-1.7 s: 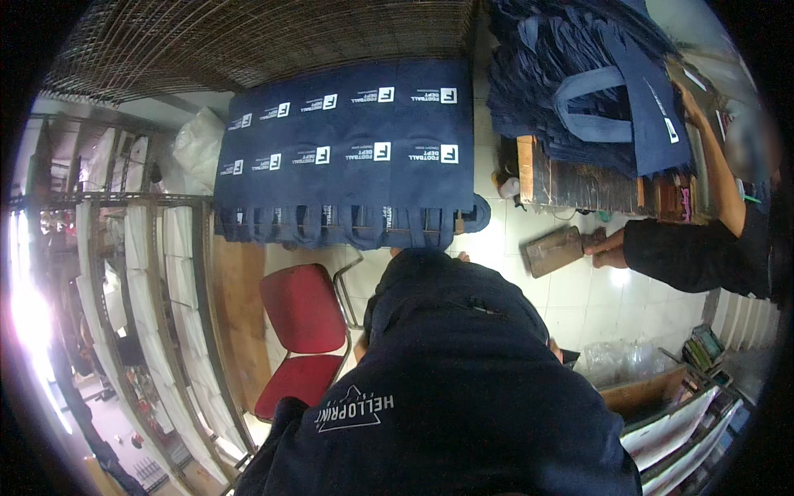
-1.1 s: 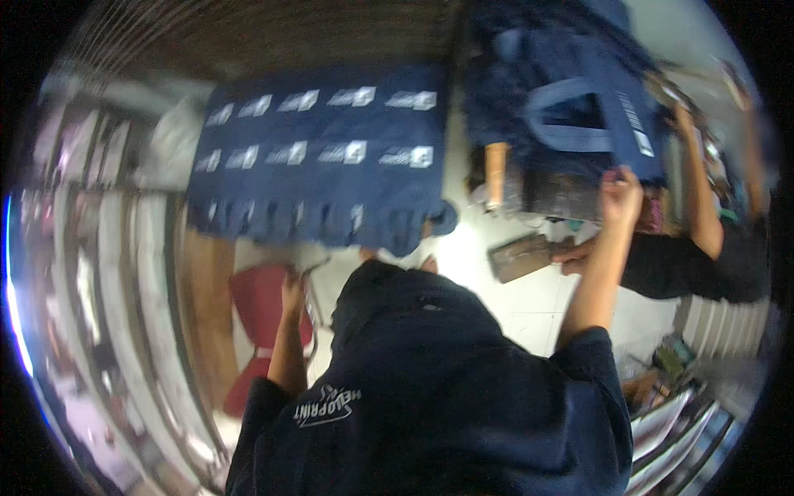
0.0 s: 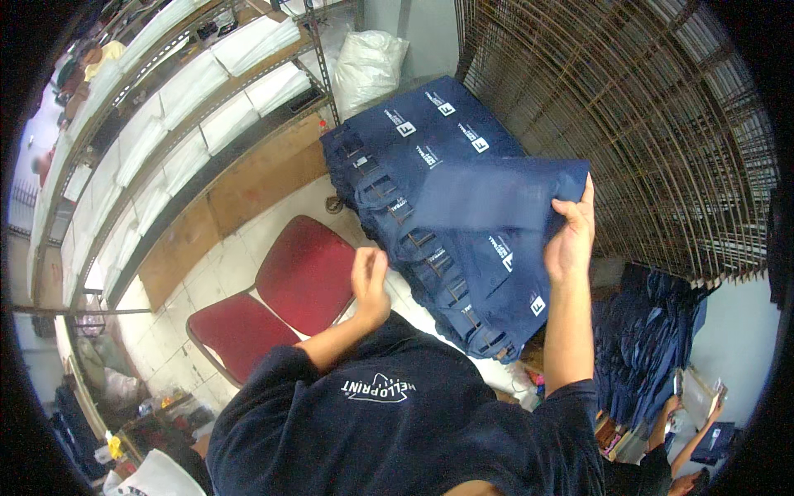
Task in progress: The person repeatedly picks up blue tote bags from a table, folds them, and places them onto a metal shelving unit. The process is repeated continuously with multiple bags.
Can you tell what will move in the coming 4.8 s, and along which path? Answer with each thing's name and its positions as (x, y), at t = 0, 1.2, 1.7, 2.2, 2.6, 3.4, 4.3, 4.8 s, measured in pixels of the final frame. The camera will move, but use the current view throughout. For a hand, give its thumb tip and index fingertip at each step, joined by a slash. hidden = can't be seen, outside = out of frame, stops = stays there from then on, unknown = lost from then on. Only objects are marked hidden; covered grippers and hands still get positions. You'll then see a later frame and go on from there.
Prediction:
navy printed tote bag: (502, 198) (407, 215) (359, 161) (361, 158) (362, 158) (363, 151) stops
red padded chair: (279, 295) (279, 295) (279, 295) (279, 295) (279, 295) (288, 306) (293, 241) (254, 264)
left hand: (389, 265)/(389, 268) (360, 191)/(370, 173) (321, 140)/(307, 123) (343, 198)/(330, 195) (285, 277)/(276, 266) (235, 365)/(214, 382) (293, 228)/(262, 218) (347, 273)/(340, 260)
right hand: (556, 203)/(579, 165) (464, 266)/(471, 241) (385, 210)/(396, 193) (379, 207)/(393, 196) (379, 207)/(391, 196) (442, 243)/(450, 234) (515, 341)/(522, 341) (623, 414)/(623, 413)

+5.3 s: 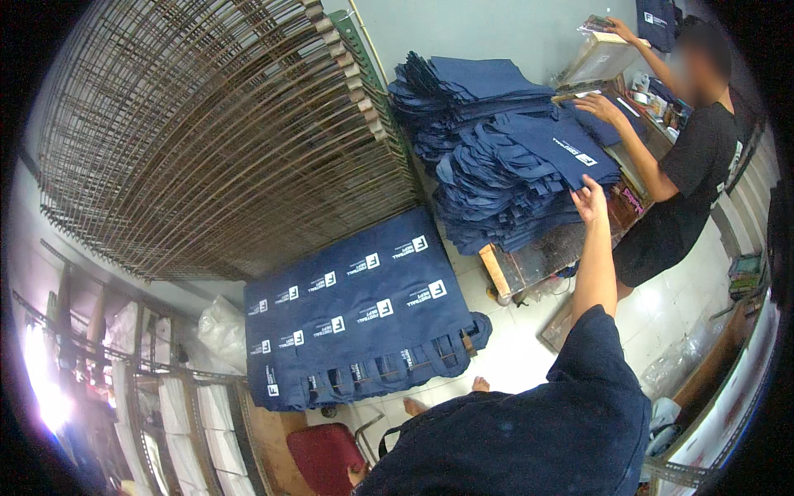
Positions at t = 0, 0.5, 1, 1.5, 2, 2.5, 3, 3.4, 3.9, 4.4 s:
navy printed tote bag: (561, 149) (584, 116) (495, 210) (450, 287) (333, 360) (310, 380) (314, 380) (314, 380) stops
left hand: (372, 462)/(360, 462) (377, 360)/(373, 356) (388, 293)/(444, 250) (364, 312)/(360, 285) (282, 379)/(272, 355) (294, 407)/(282, 409) (297, 408)/(295, 408) (301, 410)/(296, 409) (300, 417)/(296, 422) (381, 460)/(379, 466)
right hand: (584, 174)/(586, 177) (600, 111)/(581, 89) (659, 161)/(592, 119) (570, 231)/(538, 243) (449, 325)/(447, 319) (379, 345)/(375, 340) (383, 346)/(381, 340) (384, 346)/(381, 339) (388, 346)/(388, 332) (468, 313)/(472, 302)

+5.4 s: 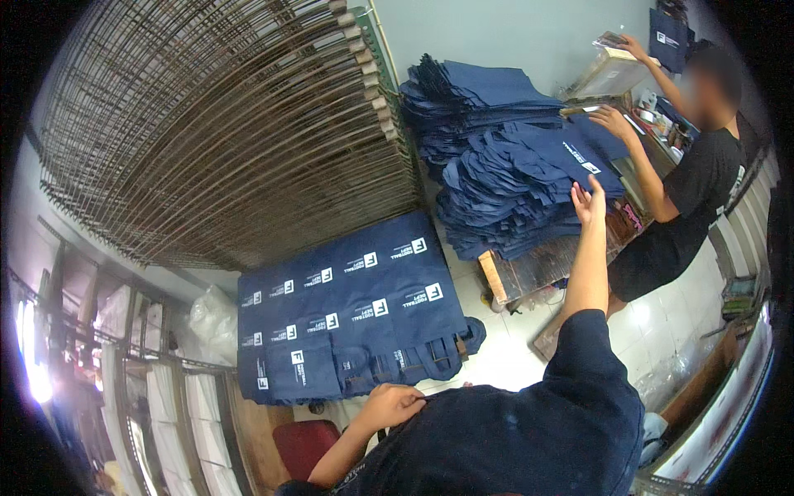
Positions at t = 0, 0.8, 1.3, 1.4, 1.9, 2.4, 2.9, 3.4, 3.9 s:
navy printed tote bag: (571, 155) (572, 162) (337, 333) (317, 333) (356, 348) (358, 357) (360, 358) (354, 358) (349, 357)
left hand: (418, 409)/(422, 397) (430, 401)/(435, 393) (352, 355)/(385, 349) (336, 361)/(373, 346) (336, 383)/(336, 380) (343, 392)/(335, 393) (344, 397)/(334, 397) (337, 399)/(326, 399) (360, 441)/(357, 438)
right hand: (598, 178)/(589, 182) (579, 135)/(560, 107) (362, 312)/(334, 308) (345, 305)/(320, 300) (394, 303)/(389, 294) (398, 318)/(397, 310) (402, 317)/(400, 309) (392, 316)/(391, 305) (491, 384)/(501, 374)

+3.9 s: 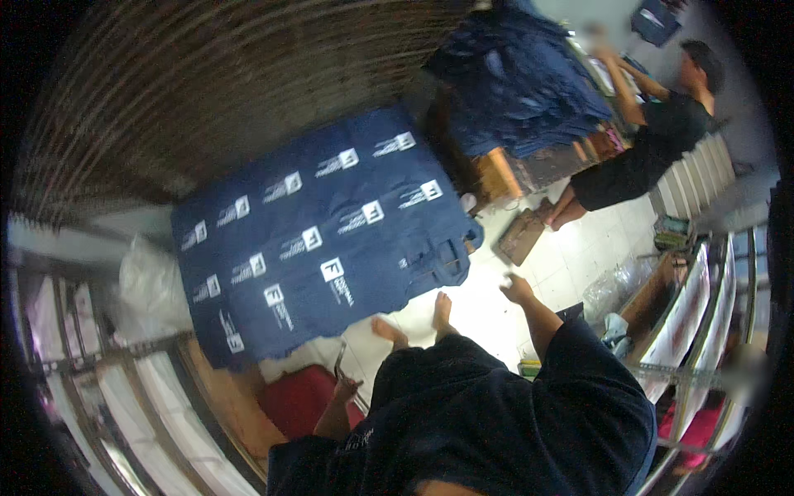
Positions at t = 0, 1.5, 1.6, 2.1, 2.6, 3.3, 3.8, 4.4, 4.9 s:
navy printed tote bag: hidden hidden hidden (579, 81) (628, 90) (643, 164) (473, 194) (416, 258) (410, 256)
left hand: (357, 381)/(351, 379) (358, 374)/(350, 377) (359, 375)/(352, 379) (360, 370)/(359, 368) (389, 315)/(379, 310) (433, 205)/(503, 139) (406, 142)/(399, 139) (382, 305)/(371, 306) (378, 310)/(366, 310)
right hand: (499, 290)/(504, 279) (617, 117)/(595, 116) (619, 121)/(592, 118) (577, 103)/(587, 110) (647, 84)/(642, 69) (693, 140)/(660, 92) (547, 226)/(530, 217) (484, 204)/(483, 200) (477, 208)/(475, 202)

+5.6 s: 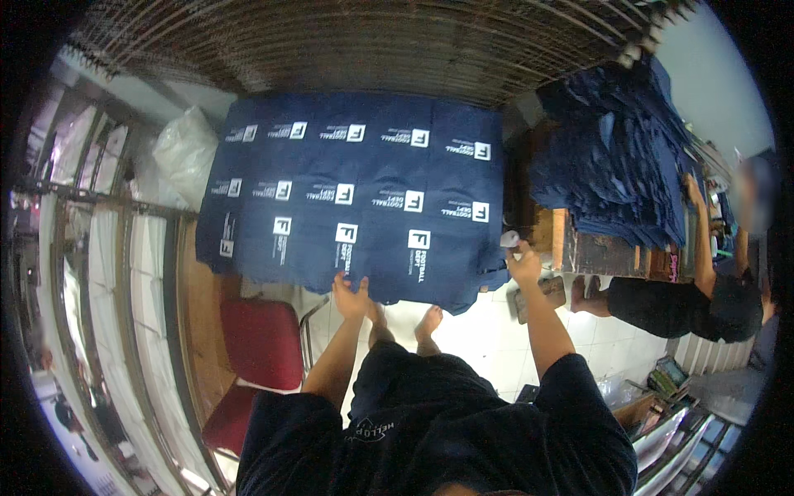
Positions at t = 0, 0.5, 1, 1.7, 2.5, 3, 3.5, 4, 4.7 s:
navy printed tote bag: hidden hidden (664, 195) (697, 311) (584, 371) (354, 362) outside outside outside
metal wire drying tray: (360, 56) (380, 30) (370, 44) (355, 194) (336, 198) (336, 198) (336, 198) (336, 198) hidden
left hand: (366, 272)/(350, 267) outside outside/(400, 9) (386, 254)/(392, 265) (498, 309)/(528, 333) (306, 393)/(295, 360) outside outside outside
right hand: (509, 252)/(518, 242) (593, 270)/(598, 262) (654, 220)/(641, 217) (710, 343)/(719, 335) (614, 408)/(649, 366) (429, 362)/(420, 309) (246, 453)/(239, 440) outside/(195, 492) unknown

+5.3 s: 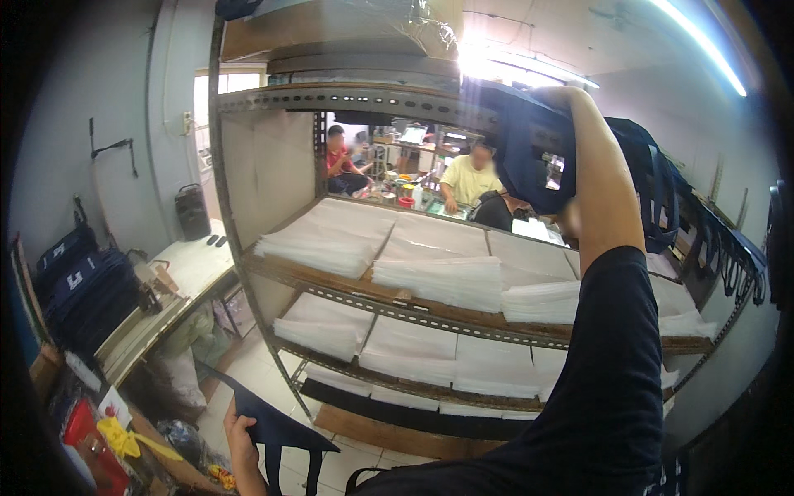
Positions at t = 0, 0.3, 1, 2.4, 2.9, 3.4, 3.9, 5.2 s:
navy printed tote bag: (275, 422) (282, 400) (264, 364) outside outside outside hidden hidden
left hand: (253, 425)/(247, 391) (257, 416)/(255, 384) (223, 377)/(206, 329) outside outside outside (301, 212)/(293, 193) unknown
right hand: (526, 95)/(535, 104) (529, 102)/(539, 109) (351, 368)/(335, 358) outside outside outside (419, 342)/(447, 316) unknown

